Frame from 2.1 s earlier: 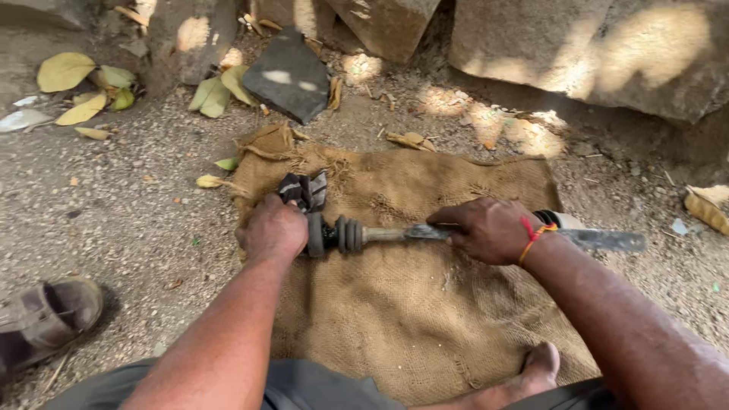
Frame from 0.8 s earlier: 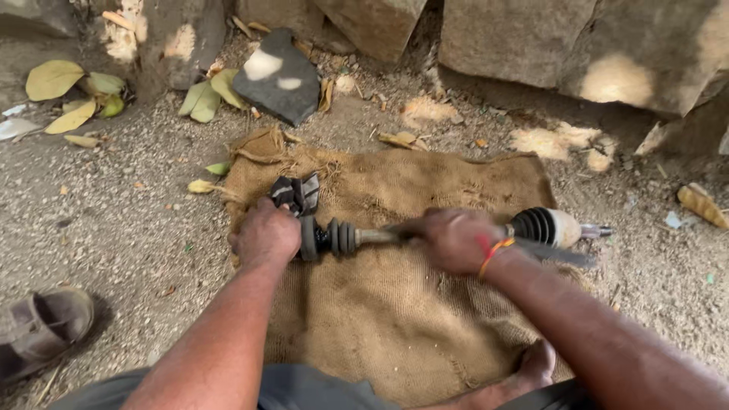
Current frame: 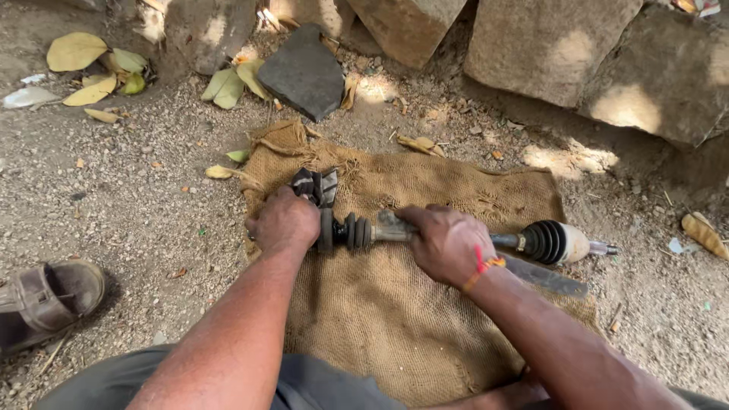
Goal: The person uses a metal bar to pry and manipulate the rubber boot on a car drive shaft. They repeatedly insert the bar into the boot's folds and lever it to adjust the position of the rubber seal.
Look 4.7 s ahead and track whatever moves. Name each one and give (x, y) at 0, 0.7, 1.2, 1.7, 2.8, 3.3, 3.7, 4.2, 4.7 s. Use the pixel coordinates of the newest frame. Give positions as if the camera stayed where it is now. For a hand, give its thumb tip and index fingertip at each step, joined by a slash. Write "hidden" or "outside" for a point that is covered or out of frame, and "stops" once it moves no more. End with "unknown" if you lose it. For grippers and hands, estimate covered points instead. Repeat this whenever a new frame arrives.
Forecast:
flat metal bar: (483, 254) (429, 302) (417, 312) (400, 316) (398, 327) (399, 340) (406, 316) (407, 305) (432, 317)
right hand: (413, 231)/(400, 225) (393, 255)/(383, 229) (391, 256)/(379, 231) (382, 258)/(373, 223) (382, 271)/(385, 225) (387, 277)/(385, 233) (391, 263)/(392, 226) (386, 244)/(386, 215) (424, 252)/(428, 222)

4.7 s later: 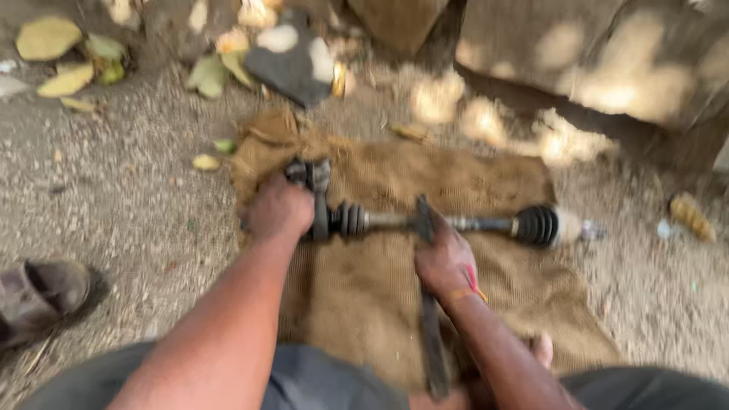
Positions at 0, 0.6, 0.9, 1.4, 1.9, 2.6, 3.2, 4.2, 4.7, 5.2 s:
flat metal bar: (428, 298) (386, 305) (436, 291) (435, 287) (436, 285) (395, 298) (465, 271) (513, 284) (495, 284) (486, 259)
dark striped rag: (308, 175) (310, 176) (306, 176) (309, 169) (308, 173) (306, 173) (303, 167) (322, 188) stops
left hand: (295, 188)/(277, 186) (299, 194)/(283, 192) (299, 185)/(280, 185) (301, 191)/(280, 186) (300, 192)/(279, 189) (296, 192)/(275, 187) (295, 162)/(276, 162) (369, 232)/(377, 212) (369, 233)/(374, 225) (363, 235)/(373, 227)
right hand: (420, 235)/(424, 205) (380, 254)/(390, 227) (439, 233)/(452, 217) (437, 232)/(452, 209) (441, 235)/(456, 191) (380, 256)/(388, 211) (447, 223)/(450, 187) (488, 233)/(482, 226) (455, 240)/(456, 225) (457, 236)/(455, 225)

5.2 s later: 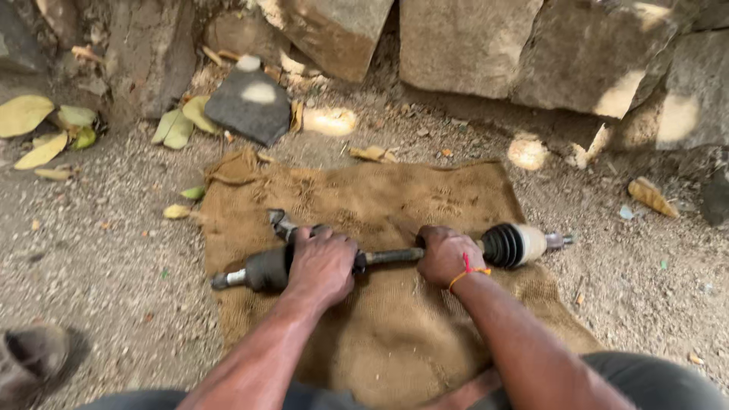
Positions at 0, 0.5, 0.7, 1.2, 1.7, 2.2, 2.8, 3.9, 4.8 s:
flat metal bar: (456, 273) (465, 250) (486, 250) (476, 248) (465, 244) (444, 243) (455, 246) (455, 250) (437, 287)
car drive shaft with rubber boots: (394, 256) (389, 239) (381, 237) (383, 235) (368, 237) (376, 237) (375, 236) (382, 236) (384, 259)
dark striped rag: (287, 227) (308, 212) (266, 185) (219, 236) (204, 239) (206, 236) (206, 234) (207, 236) hidden
left hand: (334, 267)/(344, 258) (332, 226)/(328, 215) (276, 198)/(264, 192) (278, 208)/(250, 217) (281, 198)/(252, 203) (273, 206)/(256, 206) (277, 206)/(256, 201) (278, 208)/(258, 204) (257, 282)/(257, 230)
right hand: (424, 255)/(422, 243) (406, 225)/(411, 202) (416, 244)/(413, 220) (401, 240)/(397, 237) (390, 240)/(388, 228) (367, 248)/(362, 235) (387, 253)/(377, 250) (378, 244)/(374, 235) (422, 244)/(435, 216)

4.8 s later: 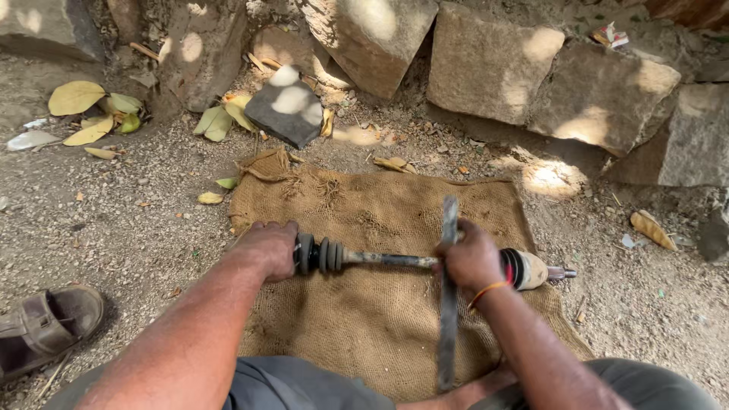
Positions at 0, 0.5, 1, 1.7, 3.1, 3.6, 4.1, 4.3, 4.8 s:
flat metal bar: (449, 294) (424, 306) (412, 299) (364, 300) (420, 293) (434, 289) (446, 290) (436, 283) (399, 306)
car drive shaft with rubber boots: (403, 261) (401, 258) (400, 260) (402, 260) (397, 257) (398, 255) (399, 254) (403, 248) (404, 237)
left hand: (284, 269)/(287, 221) (275, 267)/(289, 222) (288, 274)/(293, 218) (280, 270)/(294, 215) (277, 267)/(292, 214) (281, 265)/(293, 211) (290, 265)/(292, 212) (297, 254)/(289, 208) (300, 221)/(277, 207)
right hand: (439, 251)/(453, 228) (427, 278)/(434, 250) (407, 268)/(418, 245) (360, 272)/(364, 245) (426, 267)/(438, 253) (449, 262)/(459, 254) (452, 264)/(463, 266) (439, 265)/(456, 248) (397, 277)/(401, 244)

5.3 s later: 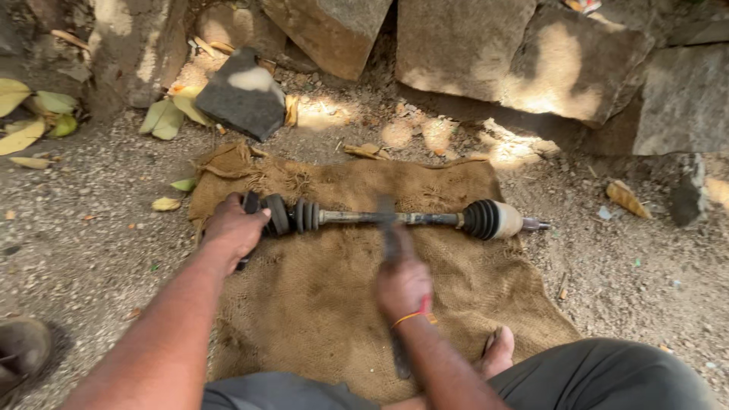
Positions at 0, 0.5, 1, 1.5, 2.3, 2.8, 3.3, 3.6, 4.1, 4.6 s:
flat metal bar: (394, 288) (418, 303) (379, 298) (344, 295) (343, 293) (343, 304) (344, 304) (345, 280) (338, 306) (343, 305)
dark striped rag: (246, 219) (241, 167) hidden hidden hidden hidden hidden hidden hidden hidden
left hand: (268, 214)/(245, 201) (237, 193)/(216, 173) (256, 264)/(255, 252) (264, 255)/(248, 234) (263, 262)/(243, 213) (261, 261)/(239, 209) stops
right hand: (388, 264)/(395, 228) (415, 243)/(415, 234) (363, 266)/(373, 211) (332, 252)/(337, 210) (331, 244)/(331, 200) (330, 250)/(327, 211) (329, 251)/(327, 209) (330, 236)/(327, 204) (328, 251)/(325, 212) (335, 252)/(330, 211)

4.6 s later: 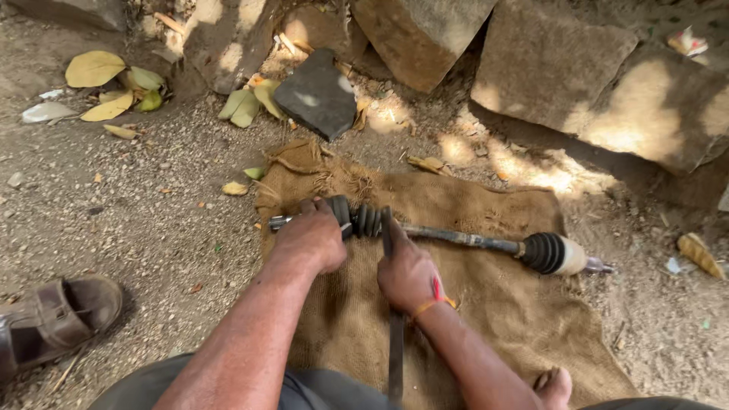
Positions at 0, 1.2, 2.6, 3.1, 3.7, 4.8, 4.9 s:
flat metal bar: (395, 310) (388, 303) (411, 316) (404, 328) (406, 322) (420, 292) (409, 307)
car drive shaft with rubber boots: (440, 235) (443, 234) (446, 247) stops
right hand: (395, 255)/(394, 214) (388, 264)/(404, 221) (404, 267)/(406, 229) (398, 280)/(401, 237) (397, 268)/(402, 227) (408, 244)/(406, 212) (397, 258)/(396, 220)

